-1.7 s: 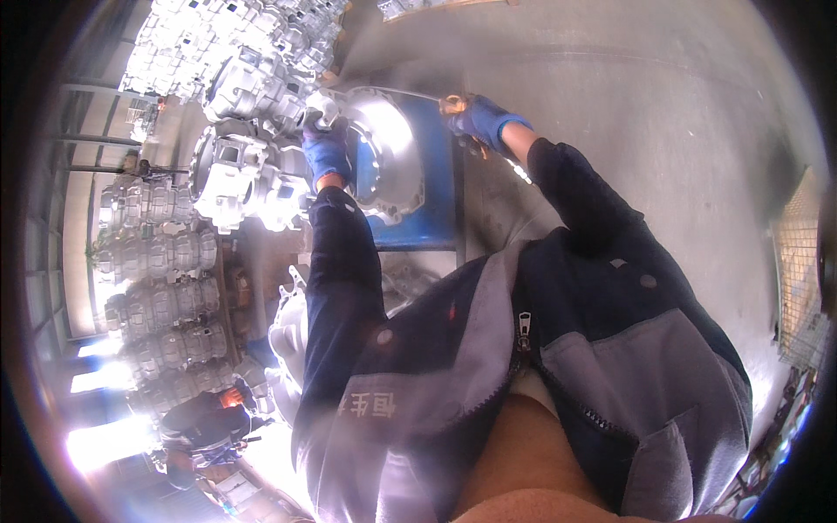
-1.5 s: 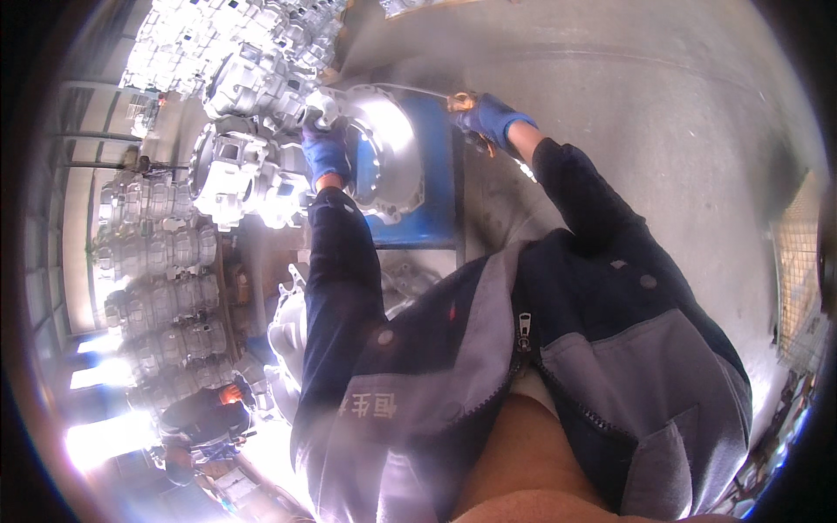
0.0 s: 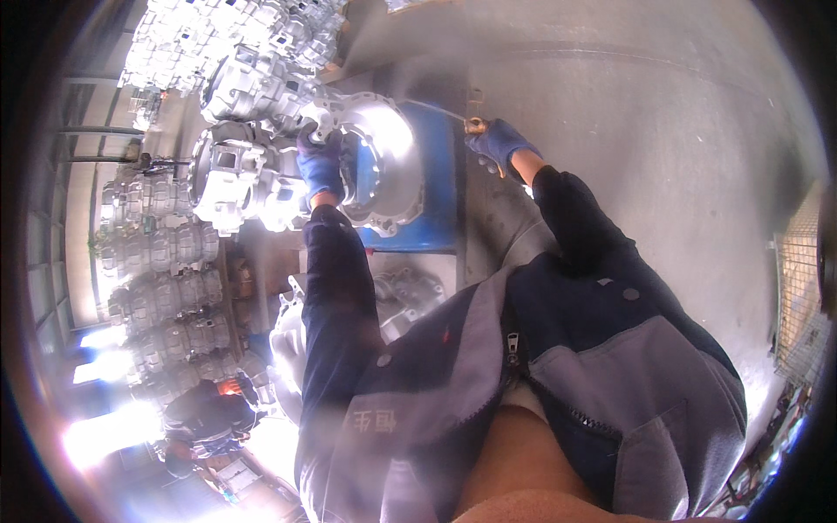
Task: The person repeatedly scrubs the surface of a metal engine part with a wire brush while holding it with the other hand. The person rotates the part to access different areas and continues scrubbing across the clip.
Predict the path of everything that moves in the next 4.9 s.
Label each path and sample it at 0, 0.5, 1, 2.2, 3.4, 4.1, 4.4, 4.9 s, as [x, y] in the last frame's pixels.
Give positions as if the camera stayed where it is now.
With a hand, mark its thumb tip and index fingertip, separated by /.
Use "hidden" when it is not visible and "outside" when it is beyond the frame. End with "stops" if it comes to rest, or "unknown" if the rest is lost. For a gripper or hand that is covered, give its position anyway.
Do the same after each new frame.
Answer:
orange air gun with long thin nozzle: [475, 127] [474, 137] [470, 141] [510, 229] [483, 191] [486, 153] [475, 149] [467, 145]
left hand: [339, 132]/[315, 122] [337, 133]/[316, 124] [339, 132]/[319, 122] [340, 130]/[315, 124] [308, 125]/[317, 117] [309, 128]/[316, 119] [315, 129]/[314, 123] [320, 126]/[316, 124]
right hand: [463, 141]/[462, 135] [467, 147]/[465, 145] [467, 149]/[465, 145] [509, 242]/[507, 233] [492, 207]/[491, 194] [493, 174]/[486, 163] [479, 172]/[460, 157] [465, 164]/[464, 156]

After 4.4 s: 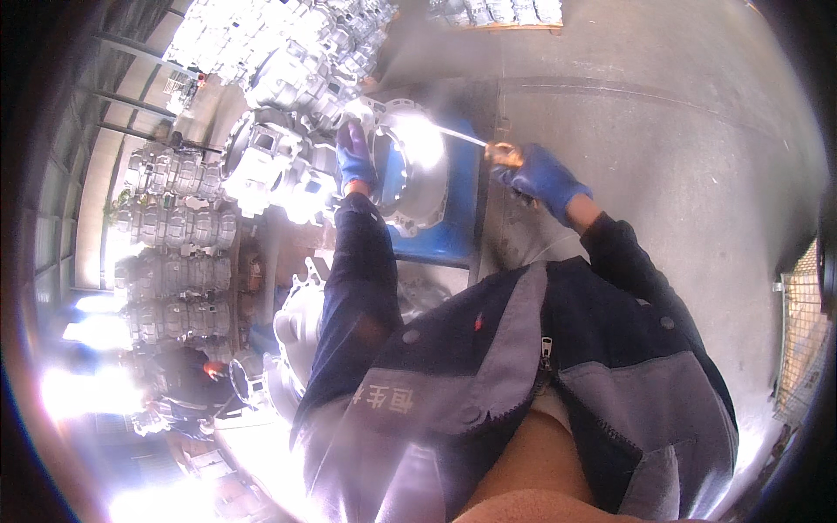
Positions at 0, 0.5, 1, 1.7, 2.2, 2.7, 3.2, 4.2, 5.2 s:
orange air gun with long thin nozzle: [501, 153] [494, 150] [495, 145] [511, 127] [495, 129] [494, 131] [490, 145] [505, 156] [523, 201]
left hand: [355, 124]/[353, 120] [359, 122]/[355, 122] [359, 122]/[358, 121] [381, 128]/[360, 120] [376, 131]/[356, 122] stops
right hand: [502, 174]/[486, 160] [490, 165]/[489, 162] [495, 165]/[487, 156] [503, 144]/[504, 136] [492, 145]/[488, 135] [489, 146]/[492, 139] [486, 160]/[483, 150] [498, 165]/[496, 159] [520, 214]/[518, 208]

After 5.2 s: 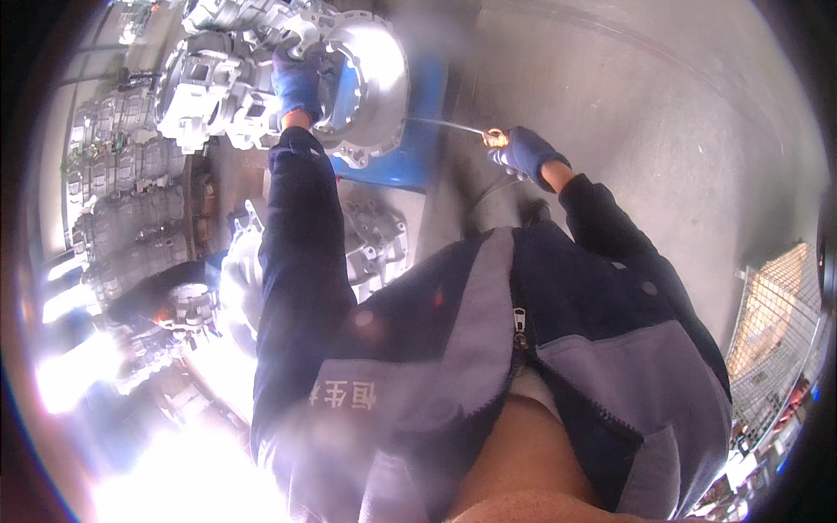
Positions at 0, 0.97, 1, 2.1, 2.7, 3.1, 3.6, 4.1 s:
orange air gun with long thin nozzle: [493, 137] [516, 92] [518, 100] outside outside outside outside outside
round cast aluminum housing: [353, 86] [349, 85] [351, 86] [365, 132] [360, 121] [353, 126] [321, 82] outside
left hand: [322, 48]/[297, 41] [313, 51]/[291, 48] [312, 49]/[291, 47] [359, 199]/[367, 187] [423, 88]/[395, 98] [406, 92]/[397, 101] [294, 101]/[285, 101] unknown
right hand: [488, 152]/[487, 143] [514, 103]/[513, 101] [518, 110]/[516, 109] [505, 2]/outside outside [589, 3]/outside outside outside

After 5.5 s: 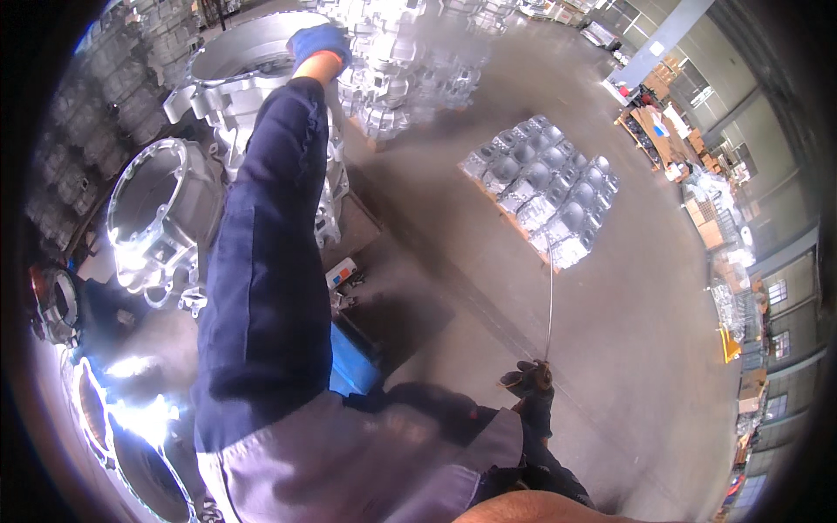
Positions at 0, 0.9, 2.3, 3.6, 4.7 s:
orange air gun with long thin nozzle: [541, 370] [468, 434] [439, 481] [393, 493] [413, 509]
round cast aluminum housing: [146, 471] [146, 471] [169, 460] [296, 377] [282, 397]
left hand: [340, 47]/[334, 41] [284, 481]/[278, 476] [117, 432]/[118, 414] [323, 442]/[323, 430] [301, 434]/[287, 412]
right hand: [530, 368]/[523, 361] [458, 447]/[450, 428] [423, 485]/[428, 468] [388, 503]/[388, 489] [405, 519]/[410, 509]

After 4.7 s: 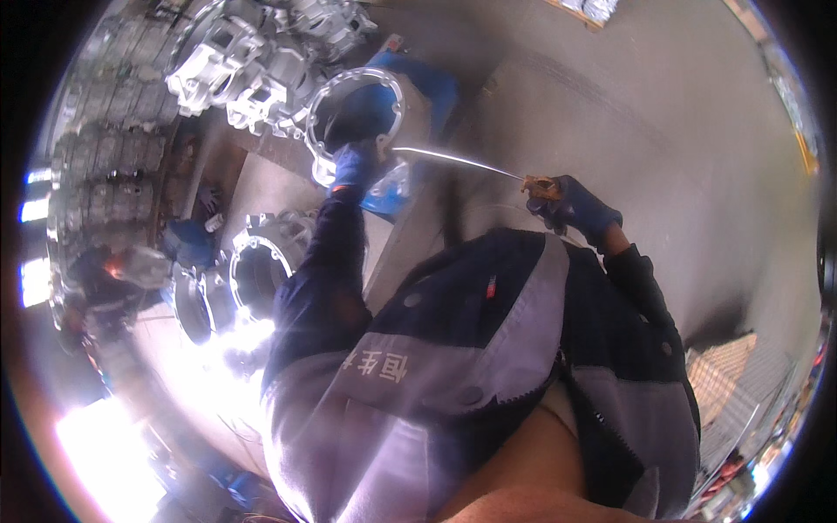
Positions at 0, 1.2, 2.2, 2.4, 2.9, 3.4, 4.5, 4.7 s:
orange air gun with long thin nozzle: [538, 186] [518, 188] [509, 182] [508, 184] [512, 163] [514, 202] [525, 205] [515, 204]
round cast aluminum housing: [362, 124] [371, 124] [371, 124] [370, 124] [369, 126] [373, 120] stops
left hand: [394, 161]/[374, 147] [393, 142]/[372, 145] [393, 141]/[374, 145] [391, 141]/[374, 146] [394, 136]/[374, 139] [392, 117]/[385, 117] [391, 119]/[385, 118] [389, 148]/[373, 141]
right hand: [533, 199]/[536, 194] [509, 201]/[513, 202] [502, 190]/[497, 192] [501, 189]/[497, 190] [504, 178]/[510, 176] [505, 209]/[503, 207] [519, 211]/[520, 211] [507, 210]/[508, 214]

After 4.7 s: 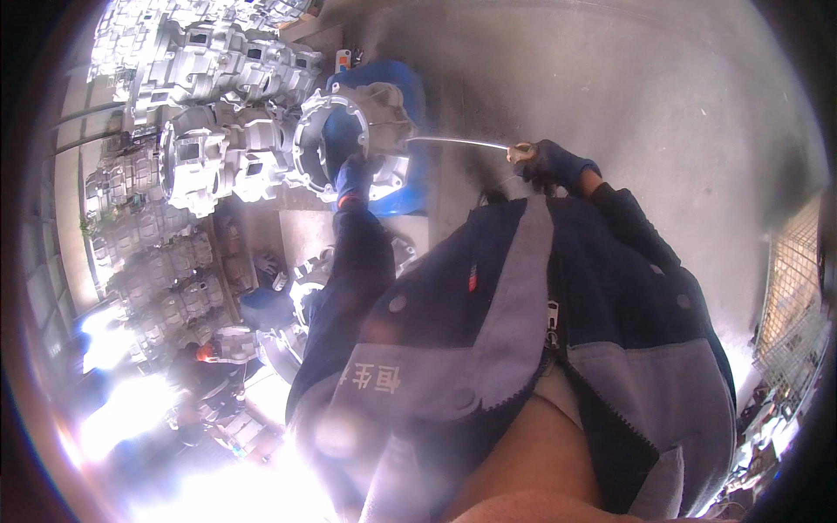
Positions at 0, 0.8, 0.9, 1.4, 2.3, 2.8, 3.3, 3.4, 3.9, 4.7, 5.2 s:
orange air gun with long thin nozzle: [519, 152] [513, 150] [518, 134] [402, 162] [581, 101] [479, 123] [408, 148] [387, 104] [395, 101] [401, 93] [416, 110]
round cast aluminum housing: [351, 140] [354, 143] [353, 146] [342, 160] [359, 142] [317, 159] [319, 170] [318, 168] [308, 175] [313, 162] [316, 158]
left hand: [382, 155]/[367, 156] [382, 151]/[373, 151] [355, 151]/[354, 146] [393, 236]/[391, 230] [322, 93]/[333, 88] [287, 167]/[290, 152] [277, 182]/[280, 173] [270, 180]/[273, 172] [281, 152]/[251, 148] [270, 140]/[262, 134] [259, 145]/[256, 136]
right hand: [512, 161]/[517, 163] [507, 164]/[513, 161] [514, 155]/[524, 146] [409, 168]/[416, 149] [561, 109]/[560, 90] [478, 132]/[472, 121] [404, 158]/[409, 154] [390, 126]/[396, 126] [392, 124]/[394, 124] [403, 116]/[406, 119] [416, 132]/[413, 130]

